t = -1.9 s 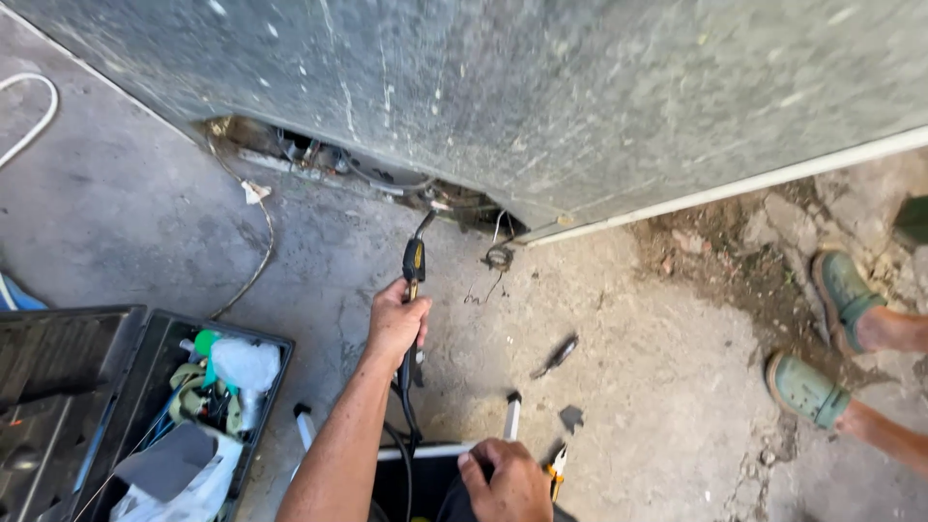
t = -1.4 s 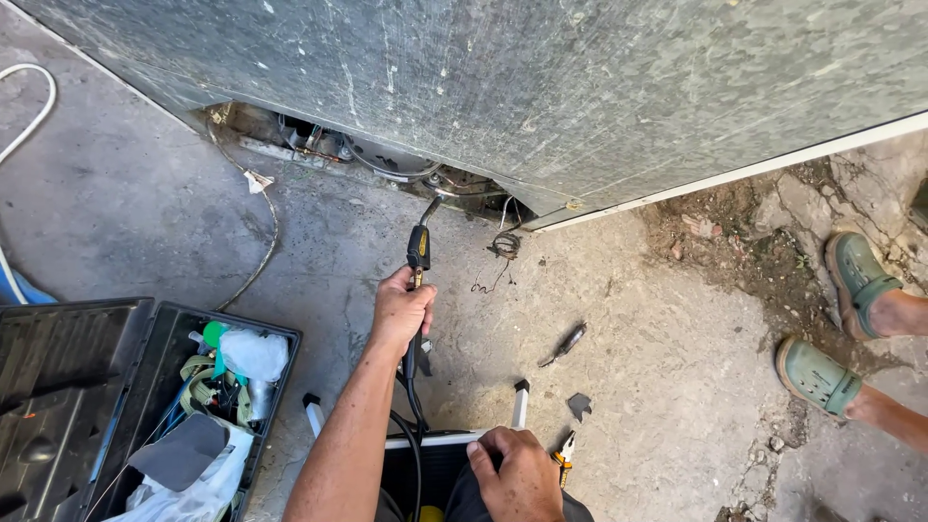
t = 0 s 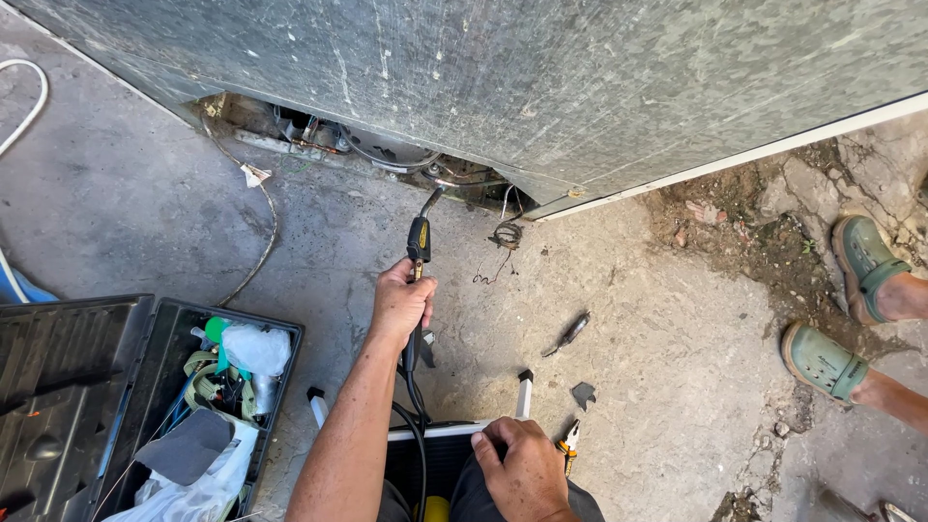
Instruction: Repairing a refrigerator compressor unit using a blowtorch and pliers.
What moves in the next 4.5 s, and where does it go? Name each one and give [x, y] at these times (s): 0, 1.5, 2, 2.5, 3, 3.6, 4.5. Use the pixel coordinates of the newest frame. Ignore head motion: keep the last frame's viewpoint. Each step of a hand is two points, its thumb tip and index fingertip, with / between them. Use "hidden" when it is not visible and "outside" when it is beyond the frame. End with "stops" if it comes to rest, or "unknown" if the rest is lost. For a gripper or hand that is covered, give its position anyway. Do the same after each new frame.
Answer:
orange and black pliers: [568, 447] [575, 445] [537, 310] [462, 247] [473, 229] [465, 228] [464, 223]
left hand: [433, 283]/[432, 278] [436, 283]/[434, 278] [433, 283]/[431, 268] [428, 277]/[427, 262] [439, 280]/[436, 262] stops
right hand: [477, 437]/[485, 441] [560, 456]/[579, 453] [519, 322]/[527, 318] [454, 286]/[457, 266] [470, 258]/[466, 246] [455, 252]/[460, 242] [452, 242]/[460, 236]

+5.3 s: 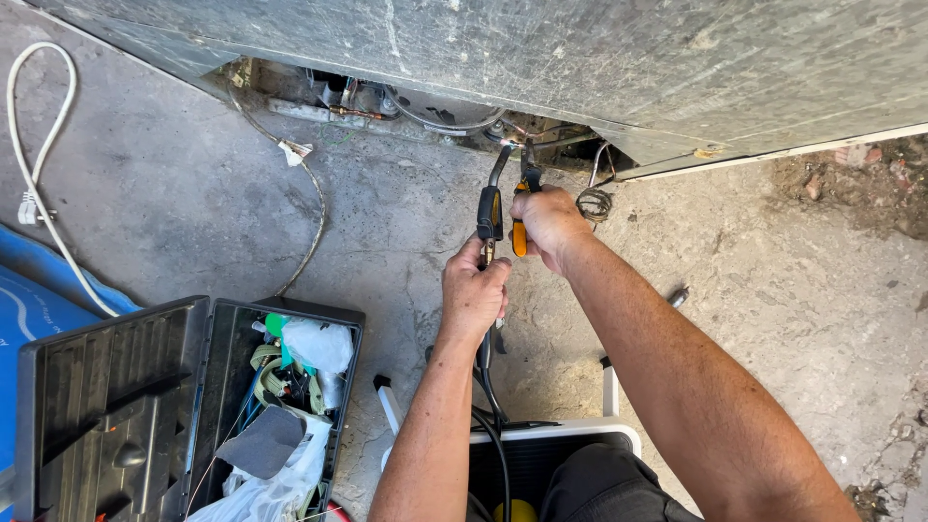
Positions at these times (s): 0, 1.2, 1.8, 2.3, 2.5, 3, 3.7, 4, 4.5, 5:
orange and black pliers: [528, 188] [532, 189] [535, 190] [541, 204] [540, 205] [533, 215] [534, 275] [533, 257] [534, 230] [538, 202]
right hand: [512, 210]/[524, 201] [511, 208]/[517, 201] [516, 209]/[520, 204] [524, 229]/[526, 220] [524, 229]/[525, 218] [521, 232]/[520, 221] [509, 301]/[508, 280] [507, 283]/[510, 266] [510, 261]/[512, 244] [519, 228]/[520, 215]

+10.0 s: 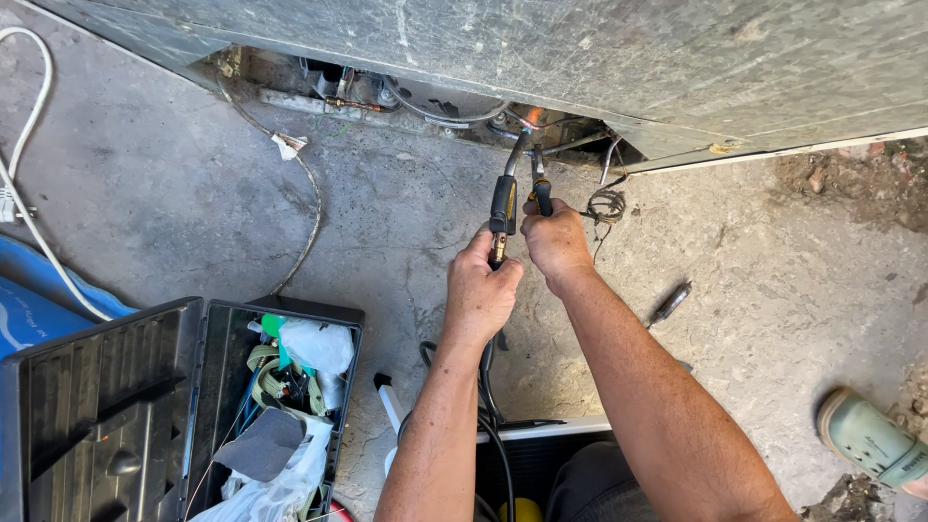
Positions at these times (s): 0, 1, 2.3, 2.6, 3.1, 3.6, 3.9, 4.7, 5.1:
black and yellow blowtorch: [502, 216] [514, 212] [521, 192] [522, 190] [509, 194] [512, 181] stops
left hand: [509, 261]/[507, 236] [528, 262]/[521, 239] [533, 243]/[507, 206] [535, 240]/[510, 205] [516, 241]/[493, 209] [517, 228]/[514, 214] [519, 230]/[522, 232] stops

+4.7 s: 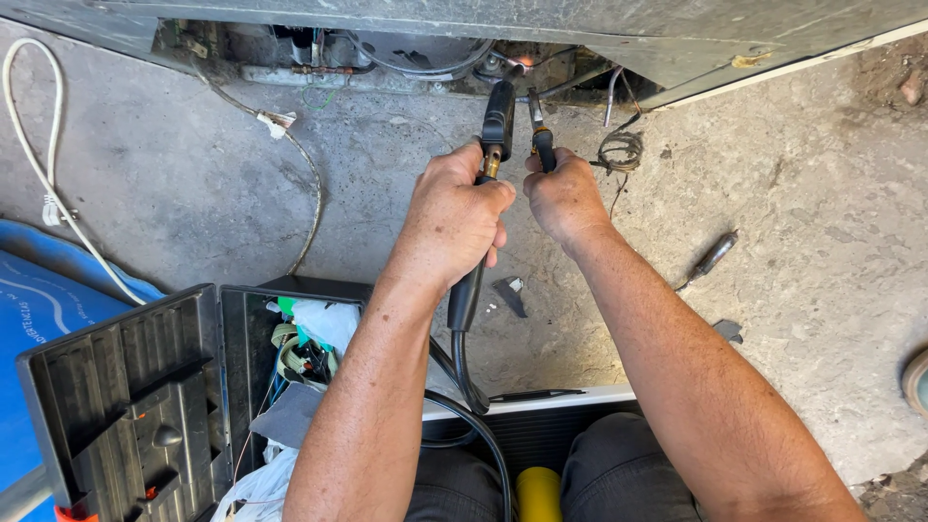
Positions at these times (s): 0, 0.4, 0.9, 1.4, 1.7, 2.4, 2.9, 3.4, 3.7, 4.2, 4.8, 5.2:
orange and black pliers: [541, 139] [542, 139] [544, 138] [542, 138] [542, 138] [540, 138] [541, 137] [541, 135] [540, 143] [546, 125] [564, 174] [546, 218]
right hand: [533, 182]/[527, 166] [532, 184]/[527, 166] [534, 182]/[529, 166] [533, 182]/[528, 166] [533, 182]/[528, 165] [532, 182]/[526, 166] [532, 183]/[526, 163] [529, 182]/[525, 164] [523, 192]/[524, 171] [523, 176]/[526, 156] [527, 215]/[533, 194] [513, 250]/[521, 234]

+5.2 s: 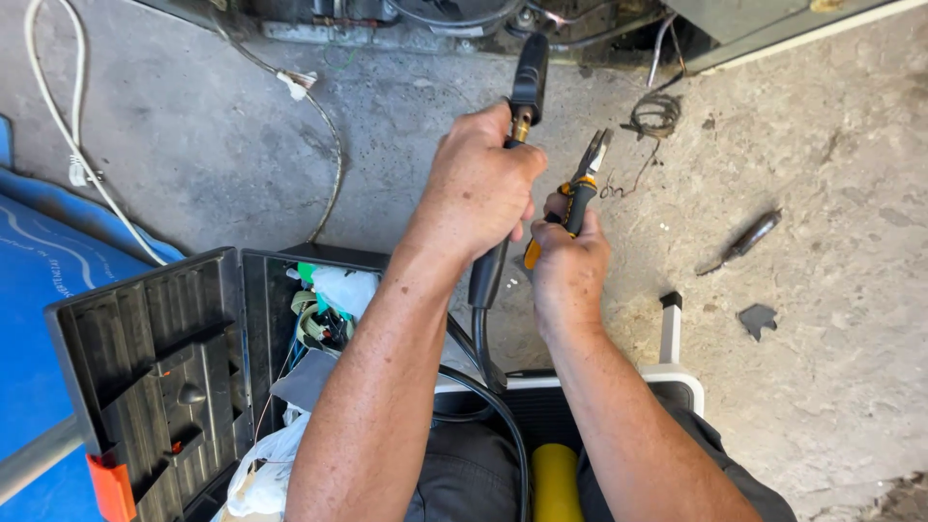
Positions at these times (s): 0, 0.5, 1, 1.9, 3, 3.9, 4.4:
orange and black pliers: [579, 188] [585, 175] [587, 171] [588, 166] stops
right hand: [541, 221]/[550, 205] [544, 210]/[552, 189] [542, 211]/[553, 184] [544, 206]/[554, 182] stops

